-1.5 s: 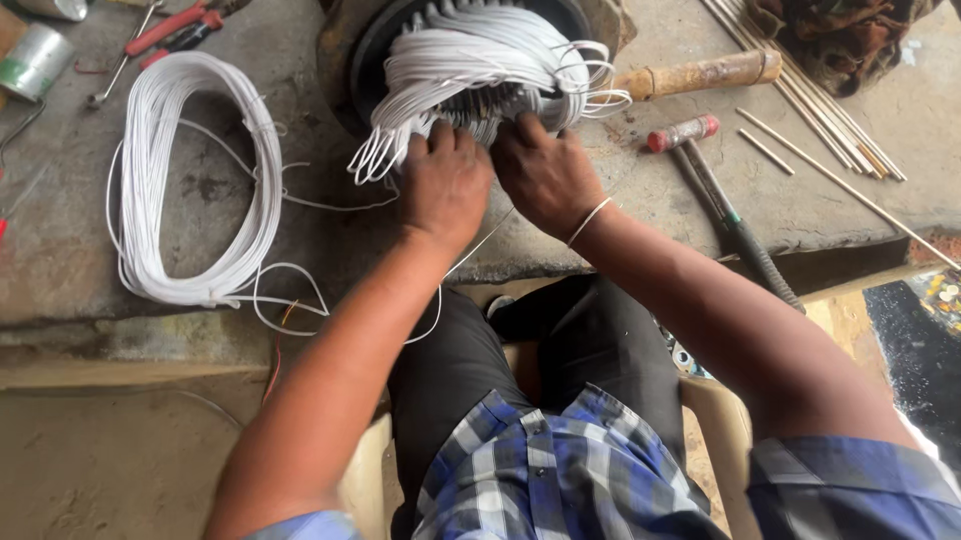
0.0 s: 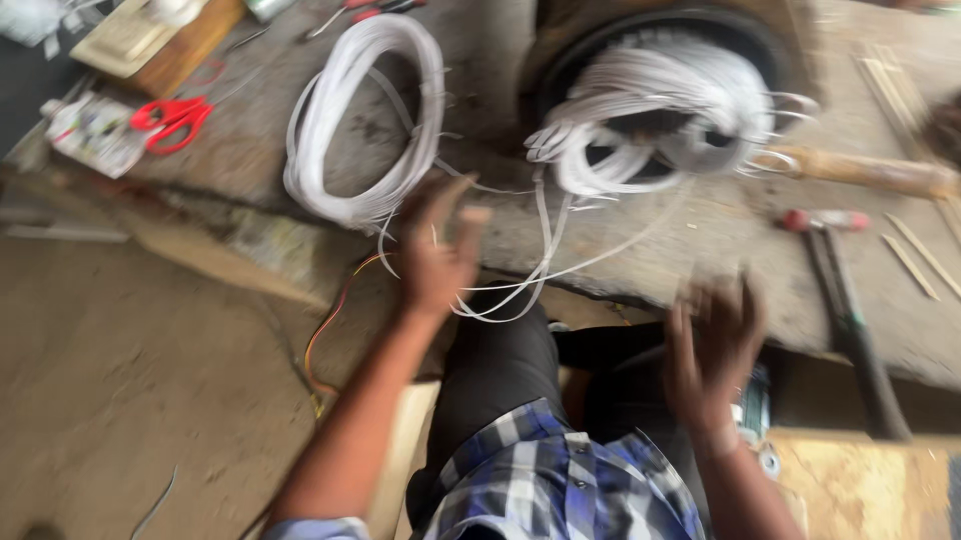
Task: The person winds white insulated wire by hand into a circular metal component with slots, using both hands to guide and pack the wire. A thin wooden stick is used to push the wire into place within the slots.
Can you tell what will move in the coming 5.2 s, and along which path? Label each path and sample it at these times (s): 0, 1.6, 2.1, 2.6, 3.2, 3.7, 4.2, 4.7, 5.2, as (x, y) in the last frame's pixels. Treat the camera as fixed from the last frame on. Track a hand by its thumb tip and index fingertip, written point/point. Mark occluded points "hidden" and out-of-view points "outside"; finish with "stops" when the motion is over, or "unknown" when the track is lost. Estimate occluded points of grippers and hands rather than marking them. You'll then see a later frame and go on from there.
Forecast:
white wire coil: hidden hidden (384, 320) (511, 377) (493, 382) (582, 438) (694, 472) (744, 490) (753, 504)
white wire coil: hidden hidden (388, 307) (522, 384) (492, 386) (481, 385) (393, 233) (331, 125) (341, 147)
right hand: (678, 317)/(746, 278) (601, 405)/(602, 381) (573, 423)/(574, 409) (526, 331)/(547, 328) (525, 353)/(543, 334) (613, 407)/(621, 380) (867, 429)/(894, 444) outside/(872, 449) outside/(844, 462)

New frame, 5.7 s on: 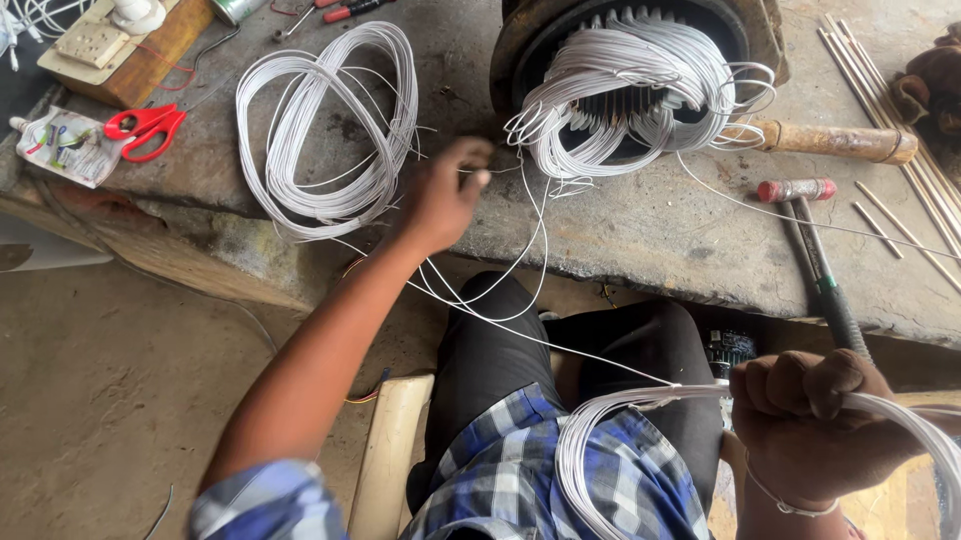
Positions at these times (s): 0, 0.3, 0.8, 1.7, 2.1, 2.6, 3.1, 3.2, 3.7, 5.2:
white wire coil: (743, 472) (753, 476) (751, 478) (744, 479) (744, 478) (590, 371) (612, 486) (644, 492) (604, 392) (560, 397)
left hand: (482, 179)/(485, 153) (509, 174)/(514, 168) (517, 184)/(501, 177) (468, 207)/(460, 189) (426, 188)/(416, 191) (531, 257)/(539, 222) (674, 511)/(660, 412) (648, 496)/(637, 412) (621, 392)/(623, 339) (521, 370)/(524, 338)
right hand: (959, 423)/(822, 421) outside/(833, 433) outside/(833, 436) (960, 430)/(828, 433) (957, 428)/(827, 422) (681, 317)/(663, 352) (691, 510)/(680, 484) (780, 505)/(732, 478) (651, 376)/(639, 398) (625, 391)/(599, 362)

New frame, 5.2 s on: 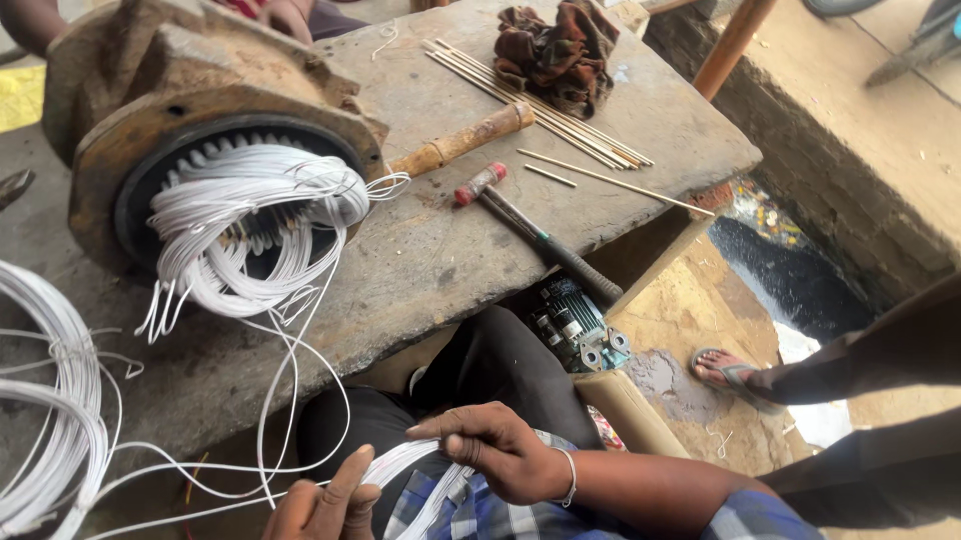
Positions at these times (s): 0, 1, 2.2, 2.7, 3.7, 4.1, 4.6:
white wire coil: (413, 483) (432, 452) (428, 421) (423, 429) (421, 432) (418, 443) (370, 389)
left hand: (374, 480)/(360, 447) (438, 438)/(428, 403) (425, 403)/(418, 374) (379, 400)/(399, 428) (438, 494)/(445, 340) (409, 512)/(360, 353) (337, 407)/(239, 275)
right hand: (445, 443)/(413, 433) (455, 424)/(457, 433) (438, 398)/(430, 402) (460, 374)/(443, 380) (419, 327)/(444, 264) (464, 394)/(477, 344) (486, 474)/(480, 320)

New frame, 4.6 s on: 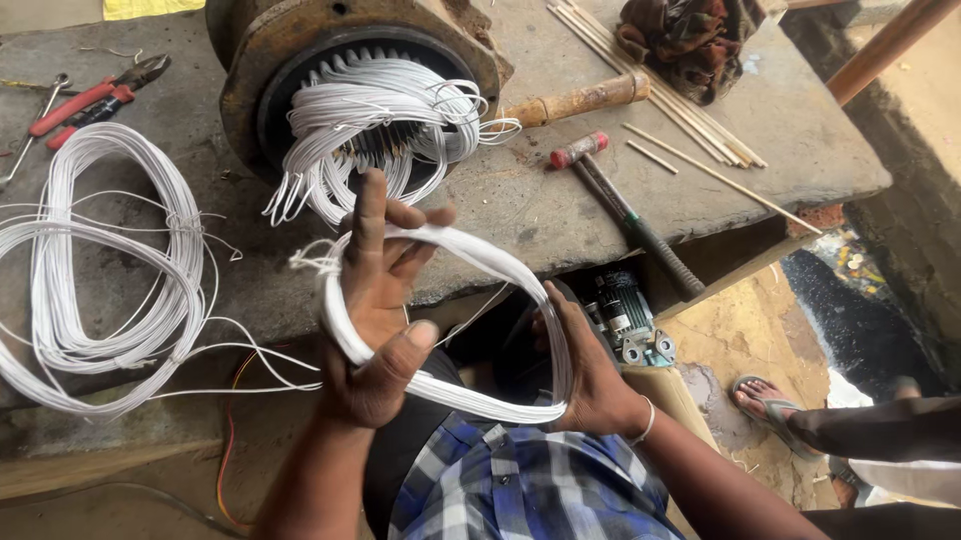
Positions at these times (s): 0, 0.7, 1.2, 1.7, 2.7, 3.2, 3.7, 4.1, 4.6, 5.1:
white wire coil: (447, 322) (500, 366) (483, 366) (489, 361) (428, 377) (378, 369) (510, 279) (507, 270) (463, 366) (487, 339)
left hand: (432, 326)/(368, 183) (533, 343)/(499, 325) (461, 323)/(474, 301) (483, 352)/(480, 341) (357, 364)/(355, 343) (347, 369)/(347, 359) (514, 254)/(495, 237) (496, 252)/(484, 216) (415, 375)/(458, 348) (465, 297)/(463, 305)
right hand: (529, 431)/(552, 287) (564, 322)/(534, 289) (520, 307)/(495, 319) (526, 347)/(505, 333) (467, 341)/(474, 355) (460, 337)/(458, 354) (535, 336)/(526, 283) (519, 258)/(493, 256) (536, 217)/(524, 258) (515, 260)/(508, 290)

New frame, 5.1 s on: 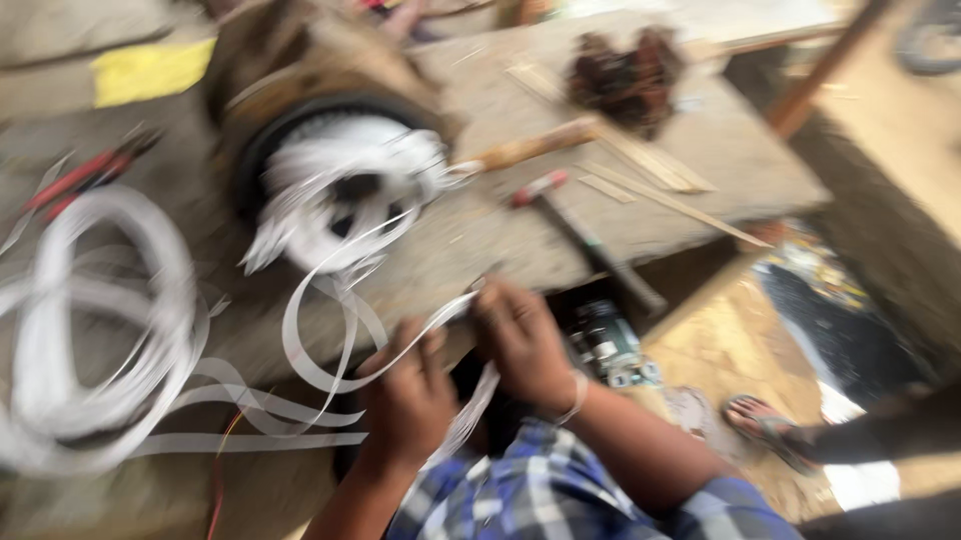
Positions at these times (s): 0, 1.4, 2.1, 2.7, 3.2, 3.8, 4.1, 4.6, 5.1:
white wire coil: (458, 368) (524, 314) (552, 327) (638, 388) (542, 383) (559, 368) (535, 361) (459, 376) (452, 342)
white wire coil: (87, 375) (87, 375) (87, 375) (93, 304) (112, 302) stops
left hand: (433, 329)/(433, 337) (422, 417)/(424, 424) (146, 446)/(111, 408) (158, 380)/(117, 367) (324, 451)/(304, 374) (439, 308)/(455, 274) (441, 342)/(444, 326) (455, 336)/(460, 364) (399, 264)/(443, 281)
right hand: (479, 292)/(476, 321) (611, 234)/(598, 246) (605, 248)/(596, 262) (629, 254)/(615, 269) (586, 335)/(574, 341) (651, 276)/(615, 307) (601, 251)/(574, 260) (479, 299)/(473, 323) (476, 275)/(462, 255)

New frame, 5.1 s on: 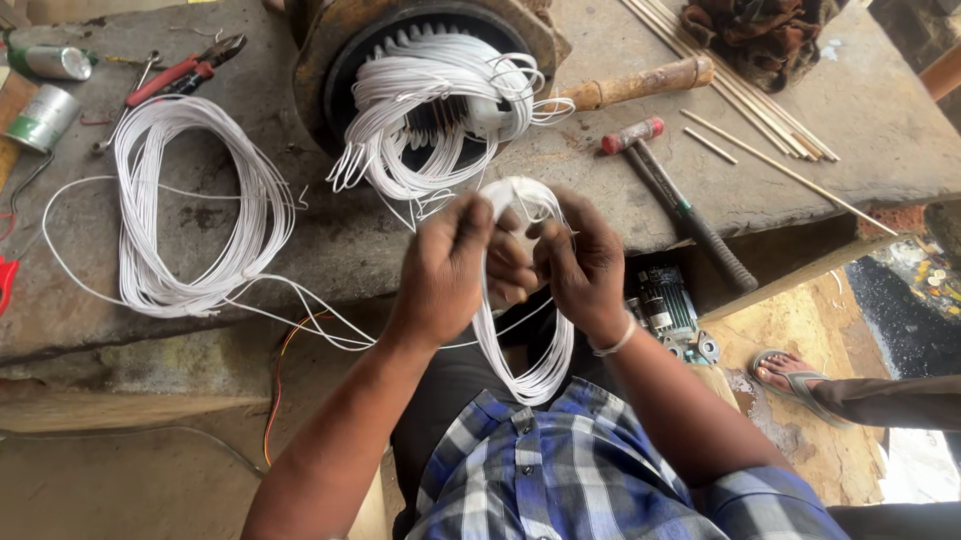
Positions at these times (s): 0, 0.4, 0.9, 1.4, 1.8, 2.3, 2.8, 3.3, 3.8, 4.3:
white wire coil: (522, 291) (517, 296) (496, 253) (480, 268) (506, 299) (512, 314) (513, 312) (509, 325) (503, 323) (520, 292)
left hand: (485, 201)/(525, 226) (468, 226)/(504, 232) (454, 180)/(475, 180) (432, 192)/(463, 208) (480, 272)/(515, 279) (492, 277)/(505, 266) (493, 308)/(504, 309) (491, 318)/(500, 316) (482, 316)/(488, 321) (483, 267)/(498, 252)
right hand: (556, 224)/(542, 201) (569, 223)/(539, 232) (532, 268)/(519, 295) (579, 266)/(516, 247) (549, 241)/(531, 239) (568, 272)/(551, 284) (483, 201)/(469, 181) (462, 169)/(454, 131) (392, 133)/(396, 129) (560, 238)/(556, 226)

